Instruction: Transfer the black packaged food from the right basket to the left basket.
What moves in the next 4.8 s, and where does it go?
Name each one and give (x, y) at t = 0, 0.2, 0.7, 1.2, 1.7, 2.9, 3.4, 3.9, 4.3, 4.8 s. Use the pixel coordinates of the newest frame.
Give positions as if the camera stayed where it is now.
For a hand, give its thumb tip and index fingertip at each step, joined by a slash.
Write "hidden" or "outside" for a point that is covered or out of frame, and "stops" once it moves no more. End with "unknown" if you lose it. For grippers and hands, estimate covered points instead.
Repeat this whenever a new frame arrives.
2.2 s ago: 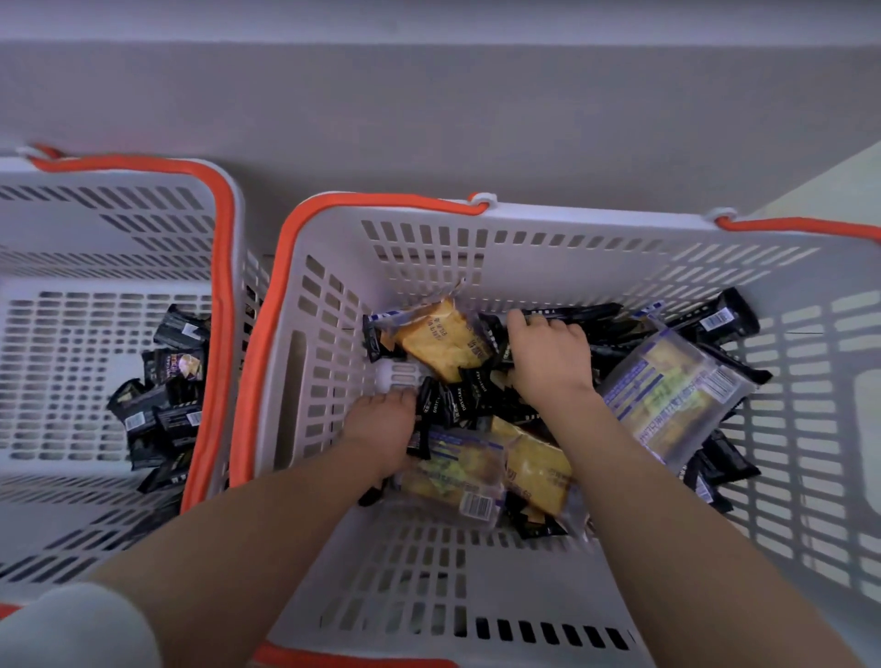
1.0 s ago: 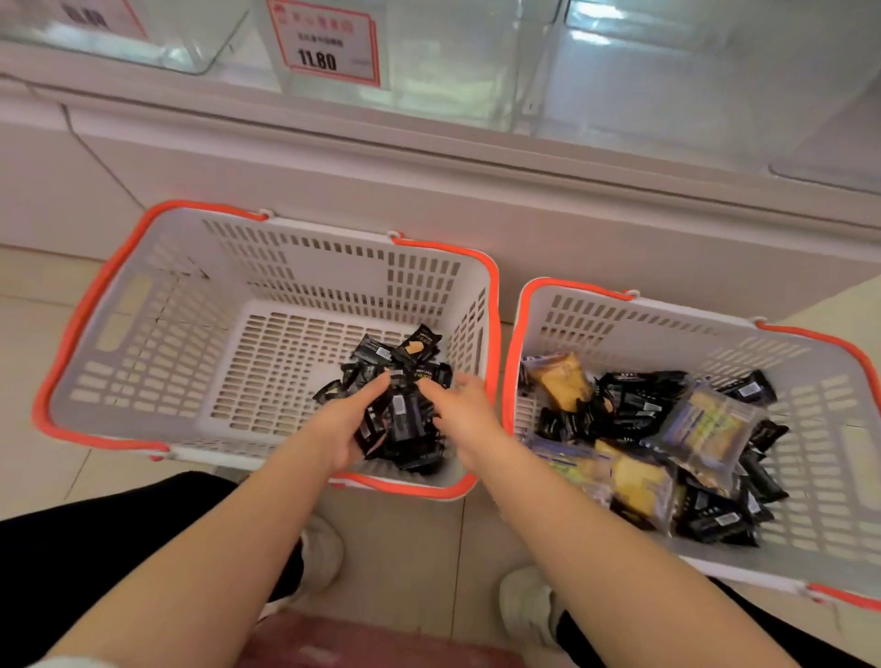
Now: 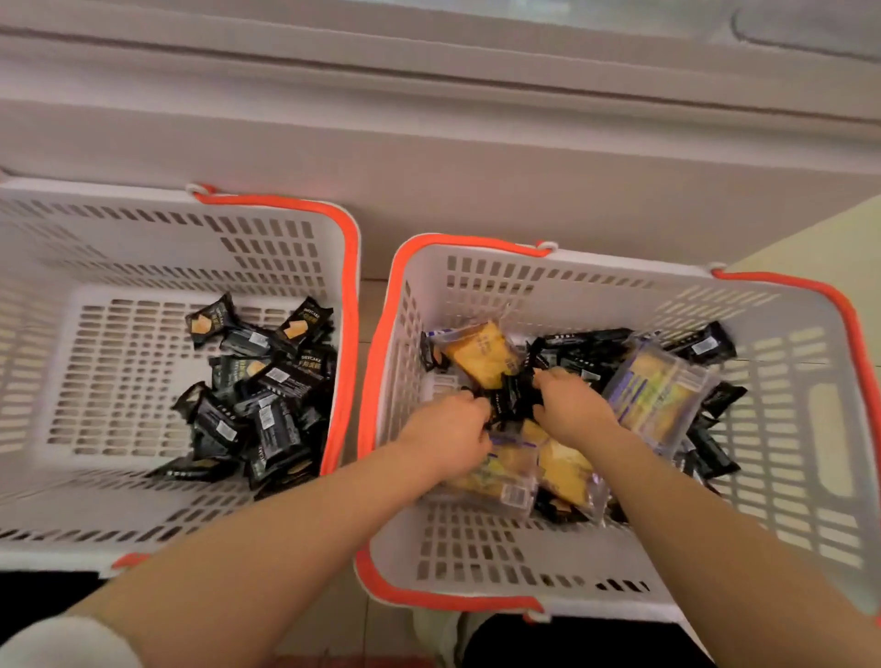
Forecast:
bunch of black snack packets: (509, 397) (509, 397) (506, 389) (496, 387) (527, 394) (453, 369) (210, 422) hidden hidden hidden
left hand: (486, 427)/(481, 413) (464, 425)/(455, 416) (495, 414)/(472, 401) (477, 382)/(471, 375) (496, 393)/(486, 377) (427, 347)/(419, 340) (209, 418)/(203, 408) (429, 457)/(442, 431) (436, 450)/(434, 443) (425, 448)/(430, 439)
right hand: (534, 402)/(537, 382) (531, 378)/(547, 366) (509, 392)/(520, 374) (496, 421)/(517, 363) (564, 357)/(573, 325) (457, 357)/(468, 333) (222, 413)/(267, 348) (502, 409)/(503, 402) (565, 392)/(563, 377) (535, 392)/(545, 370)

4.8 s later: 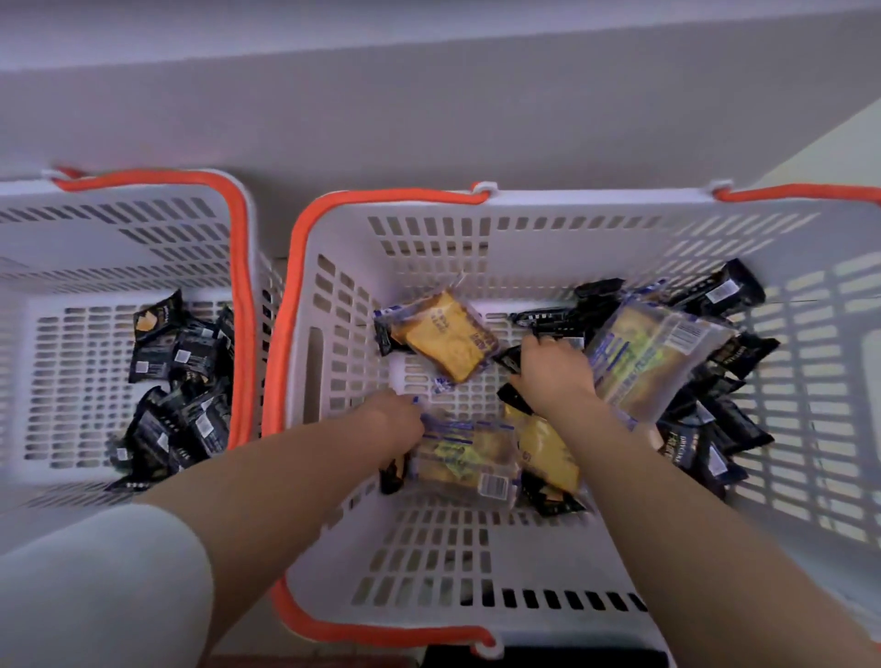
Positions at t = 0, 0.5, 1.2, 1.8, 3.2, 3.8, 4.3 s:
white shopping basket with orange handles: (571, 406) (571, 406) (571, 406) (571, 406) (571, 406) (542, 452) (335, 474)
bunch of black snack packets: (530, 361) (543, 337) (549, 349) (551, 351) (142, 490) hidden hidden
left hand: (397, 439)/(407, 426) (408, 433)/(420, 401) (543, 369)/(500, 353) (530, 378)/(506, 384) (99, 467)/(125, 438) (200, 496)/(227, 436) (23, 607)/(71, 552)
right hand: (518, 366)/(530, 339) (545, 344)/(547, 300) (571, 346)/(577, 312) (585, 345)/(576, 309) (177, 436)/(175, 361) (249, 456)/(193, 432) (84, 464)/(65, 428)

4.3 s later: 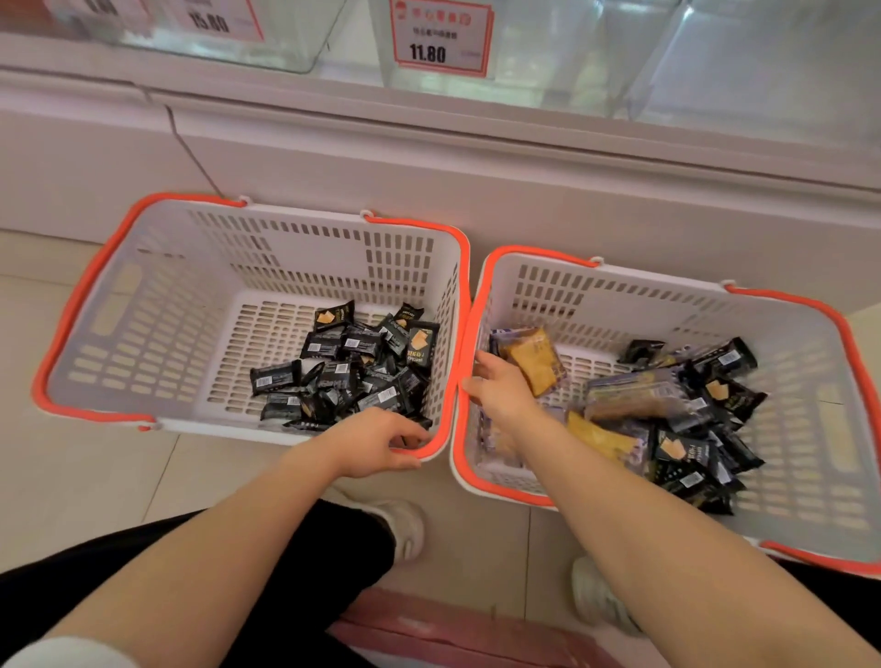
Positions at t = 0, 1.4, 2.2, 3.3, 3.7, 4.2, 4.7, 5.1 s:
white shopping basket with orange handles: (661, 406) (643, 389) stops
bunch of black snack packets: hidden (668, 470) (682, 475) (529, 354) (341, 350) (406, 397) hidden hidden
bunch of black snack packets: hidden (691, 438) (711, 431) (608, 384) (413, 351) (410, 343) hidden hidden
left hand: (420, 463)/(435, 440) (650, 478)/(651, 463) (685, 496)/(678, 453) (530, 354)/(514, 328) (355, 350)/(331, 338) (417, 406)/(403, 389) (586, 454)/(581, 450) (592, 480)/(578, 471)
right hand: (462, 384)/(452, 361) (687, 462)/(686, 451) (717, 416)/(728, 416) (591, 384)/(602, 368) (403, 367)/(398, 363) (519, 398)/(514, 398) (663, 456)/(677, 467) (681, 500)/(688, 468)

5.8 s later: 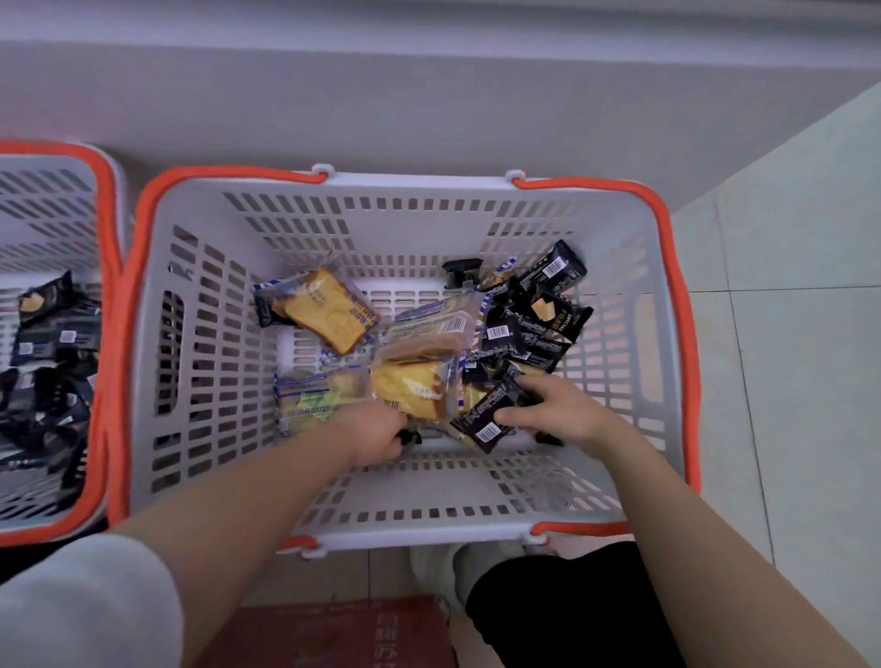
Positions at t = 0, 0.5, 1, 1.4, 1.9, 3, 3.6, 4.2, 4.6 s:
bunch of black snack packets: (496, 410) (348, 422) (82, 394) (66, 442) hidden hidden hidden hidden hidden
small black snack packet: (267, 307) (267, 307) (267, 307) (267, 307) (267, 307) (267, 307) (267, 307) (322, 304) (331, 373)
cake pack with green and purple label: (429, 331) (429, 331) (429, 331) (429, 331) (429, 331) (354, 356) (331, 352) (334, 335) (334, 335)
left hand: (401, 435)/(395, 434) (334, 360)/(355, 384) (110, 415)/(113, 361) (79, 425)/(59, 392) (310, 391)/(328, 353) (307, 310)/(305, 285) (308, 331)/(319, 316) (317, 315)/(309, 295) (336, 396)/(346, 382)
right hand: (491, 415)/(489, 397) (351, 429)/(366, 393) (114, 390)/(116, 377) (152, 404)/(196, 414) (395, 371)/(392, 375) (346, 403)/(304, 395) (370, 397)/(353, 345) (368, 322)/(373, 314) (319, 368)/(338, 359)

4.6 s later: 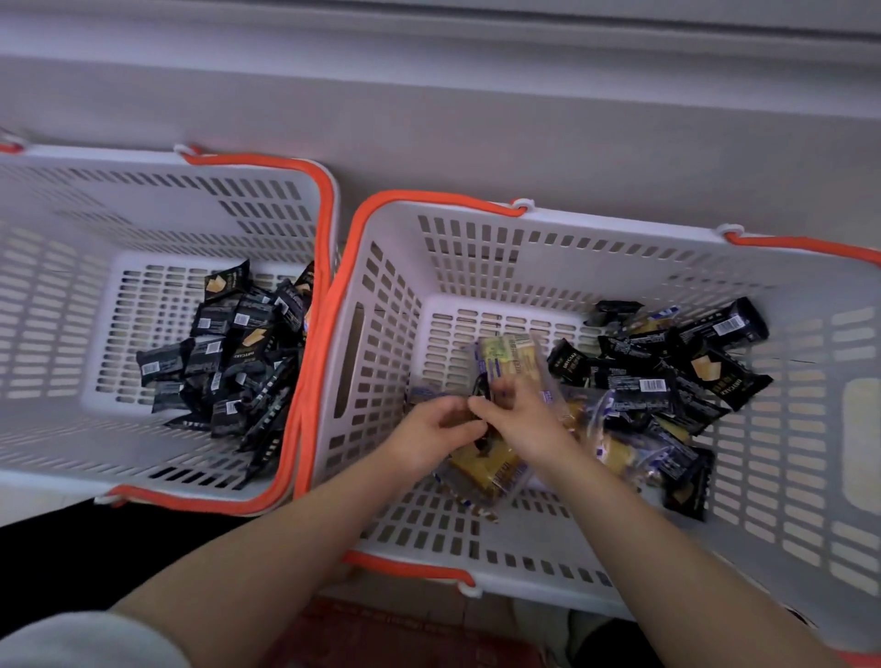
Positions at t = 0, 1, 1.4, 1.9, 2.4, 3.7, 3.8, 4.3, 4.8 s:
small black snack packet: (482, 399) (524, 370) (564, 369) (504, 469) (532, 415) (641, 461) (620, 461) hidden hidden
bunch of black snack packets: hidden hidden hidden hidden hidden hidden hidden (626, 388) (610, 396)
bunch of black snack packets: hidden hidden hidden hidden hidden hidden hidden (698, 375) (674, 378)
cake pack with green and purple label: (443, 428) (443, 428) (443, 428) (443, 428) (454, 366) (437, 367) stops
cake pack with green and purple label: (513, 369) (506, 332) (505, 334) (506, 325) (451, 326) stops
yellow cake slice in clear wrapper: (486, 464) (486, 464) (486, 464) (486, 464) (486, 464) (484, 434) (488, 430) (471, 429) (455, 427)
yellow cake slice in clear wrapper: (613, 452) (613, 452) (613, 452) (613, 452) hidden (571, 452) (562, 451) (542, 461) (542, 461)
left hand: (483, 423)/(490, 409) (513, 423)/(492, 347) (450, 361)/(471, 319) (442, 366)/(486, 324) (454, 374)/(452, 345) (479, 449)/(500, 396) (503, 445)/(514, 396) (633, 392)/(624, 341) (618, 415)/(600, 365)
right hand: (467, 391)/(484, 384) (522, 391)/(520, 337) (541, 374)/(560, 352) (472, 451)/(476, 458) (501, 367)/(497, 375) (625, 463)/(642, 442) (602, 463)/(615, 436) (705, 391)/(719, 347) (676, 390)/(700, 363)

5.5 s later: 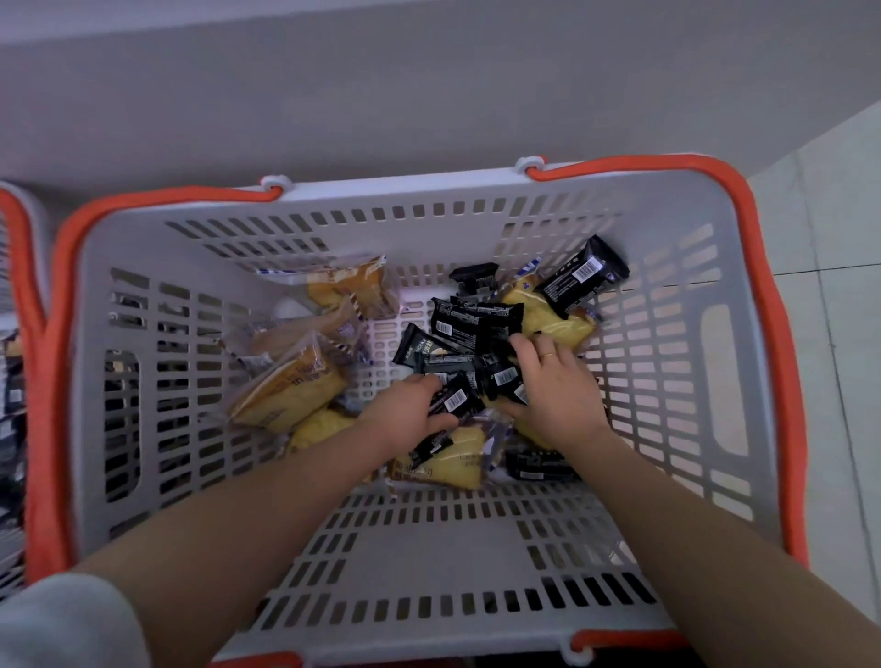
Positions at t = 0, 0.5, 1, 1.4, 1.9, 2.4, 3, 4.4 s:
bunch of black snack packets: (443, 413) (380, 426) (232, 403) outside outside hidden hidden hidden
bunch of black snack packets: (502, 365) (485, 355) (362, 418) outside outside hidden hidden hidden
bunch of black snack packets: hidden hidden hidden (441, 347) (441, 347) (441, 347) (441, 347) (475, 286)
left hand: (458, 416)/(442, 374) (406, 414)/(384, 393) (247, 365)/(233, 355) outside outside (5, 511)/(39, 466) (401, 383)/(407, 365) (483, 297)/(459, 273)
right hand: (494, 404)/(513, 333) (503, 382)/(488, 335) (257, 396)/(333, 297) outside outside (248, 480)/(254, 430) (475, 324)/(477, 301) (552, 319)/(550, 283)

